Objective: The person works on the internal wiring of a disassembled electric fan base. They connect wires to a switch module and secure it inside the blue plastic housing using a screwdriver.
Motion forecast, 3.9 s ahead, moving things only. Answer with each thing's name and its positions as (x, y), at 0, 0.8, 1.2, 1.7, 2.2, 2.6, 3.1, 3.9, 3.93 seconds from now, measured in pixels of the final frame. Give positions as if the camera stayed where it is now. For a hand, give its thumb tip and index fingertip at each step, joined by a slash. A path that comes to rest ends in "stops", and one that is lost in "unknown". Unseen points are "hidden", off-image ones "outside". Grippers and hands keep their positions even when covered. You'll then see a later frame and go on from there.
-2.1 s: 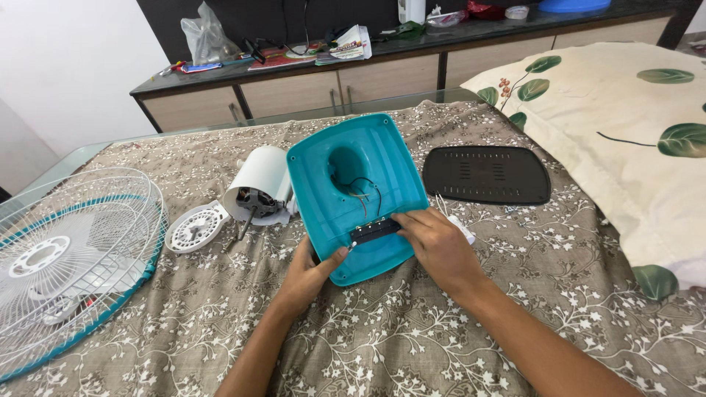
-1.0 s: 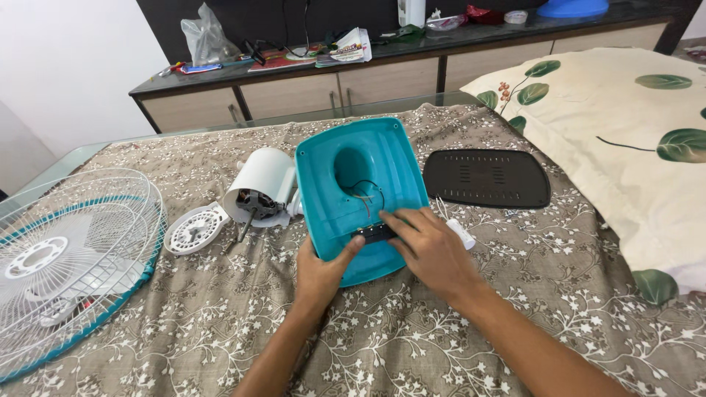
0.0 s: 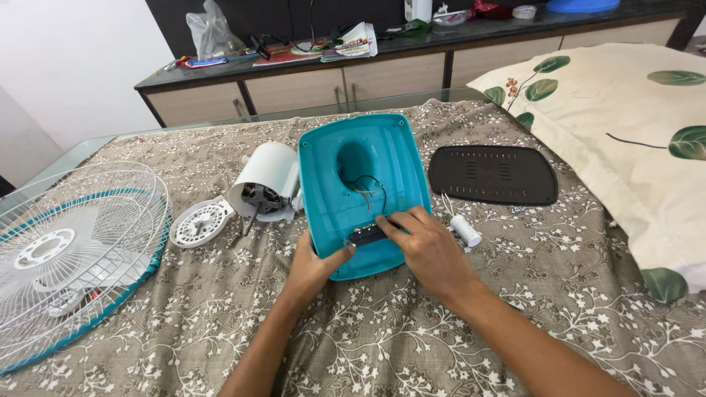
right hand: (404, 242)/(382, 217) (404, 239)/(382, 216) (397, 244)/(394, 191) (407, 232)/(404, 221) (522, 212)/(530, 208) (553, 228)/(548, 218) (557, 241)/(552, 227) (532, 226)/(525, 218) (532, 226)/(526, 218)

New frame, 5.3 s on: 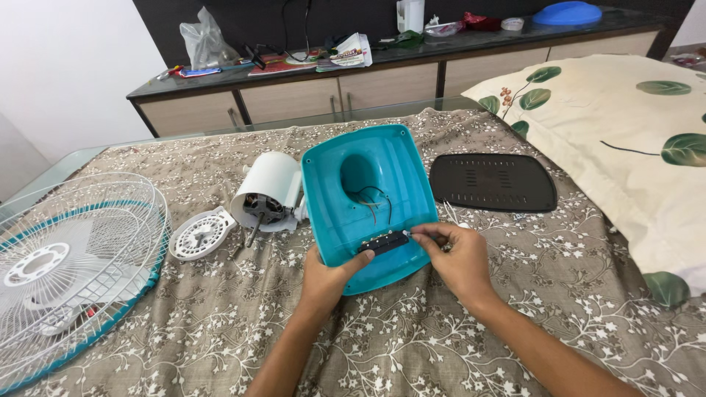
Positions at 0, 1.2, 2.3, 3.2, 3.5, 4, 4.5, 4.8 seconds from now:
green-handled screwdriver: (479, 292) (479, 292) (479, 292) (444, 244) (452, 231) stops
right hand: (417, 237)/(415, 230) (417, 237)/(416, 231) (442, 234)/(464, 242) (454, 246)/(449, 236) (447, 235)/(451, 223) (449, 229)/(453, 219) (447, 232)/(451, 221) (443, 235)/(449, 222)

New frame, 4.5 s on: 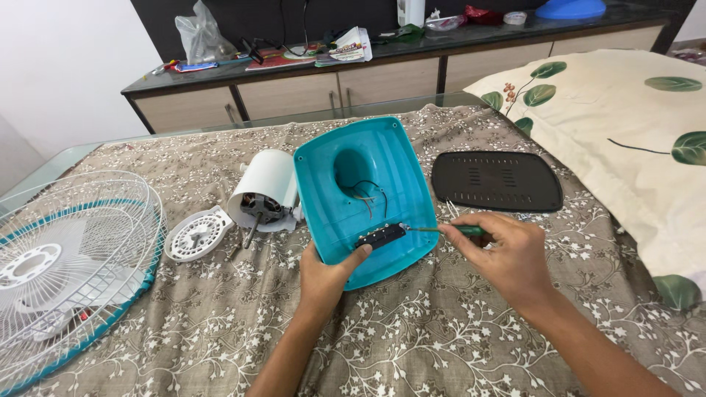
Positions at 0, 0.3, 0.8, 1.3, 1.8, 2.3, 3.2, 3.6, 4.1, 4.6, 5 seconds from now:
green-handled screwdriver: (450, 229) (448, 231) (446, 232) (445, 233) (444, 233) (442, 238) stops
right hand: (446, 234)/(451, 221) (442, 237)/(449, 223) (440, 242)/(441, 233) (445, 244)/(435, 228) (442, 244)/(437, 232) (440, 241)/(446, 234) (435, 244)/(449, 237) (436, 246)/(445, 230) (435, 249)/(445, 234) (436, 239)/(446, 235) (435, 252)/(439, 236)

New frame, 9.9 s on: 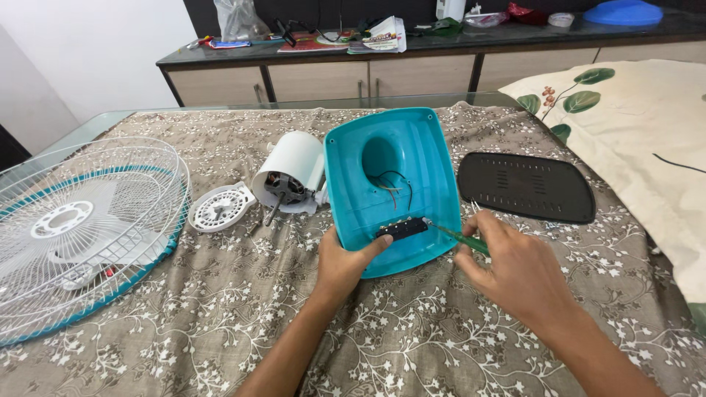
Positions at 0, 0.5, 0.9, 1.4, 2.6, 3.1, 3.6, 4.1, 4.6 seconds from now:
green-handled screwdriver: (464, 239) (460, 230) (463, 232) (456, 229) (433, 233) (441, 229) (492, 234) (506, 256) (537, 271)
right hand: (460, 251)/(473, 231) (463, 242)/(472, 226) (460, 241)/(473, 232) (464, 245)/(467, 225) (445, 232)/(453, 233) (448, 228)/(459, 237) (483, 235)/(491, 233) (487, 266)/(488, 247) (554, 251)/(556, 246)

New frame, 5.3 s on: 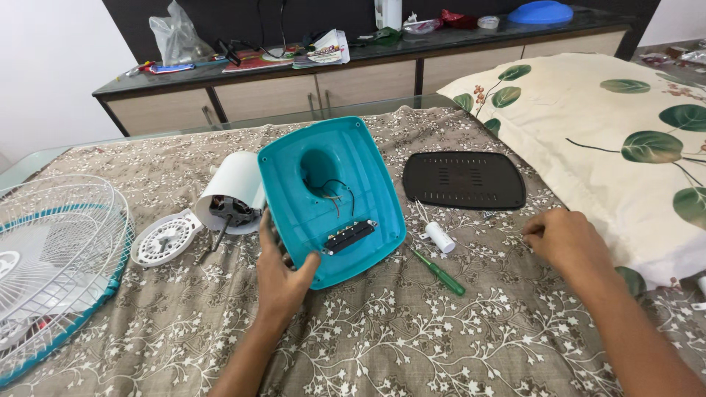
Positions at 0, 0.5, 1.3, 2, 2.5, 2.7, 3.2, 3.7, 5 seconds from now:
left hand: (314, 254)/(272, 208) (327, 261)/(324, 242) (327, 263)/(315, 253) (328, 264)/(317, 251) (328, 264)/(322, 247) (322, 260)/(323, 245) stops
right hand: (532, 243)/(527, 234) (467, 251)/(461, 242) (419, 311)/(413, 300) (413, 310)/(410, 298) (413, 310)/(411, 301) (413, 309)/(412, 300) (411, 308)/(410, 299) (413, 312)/(413, 301) (412, 311)/(407, 301)

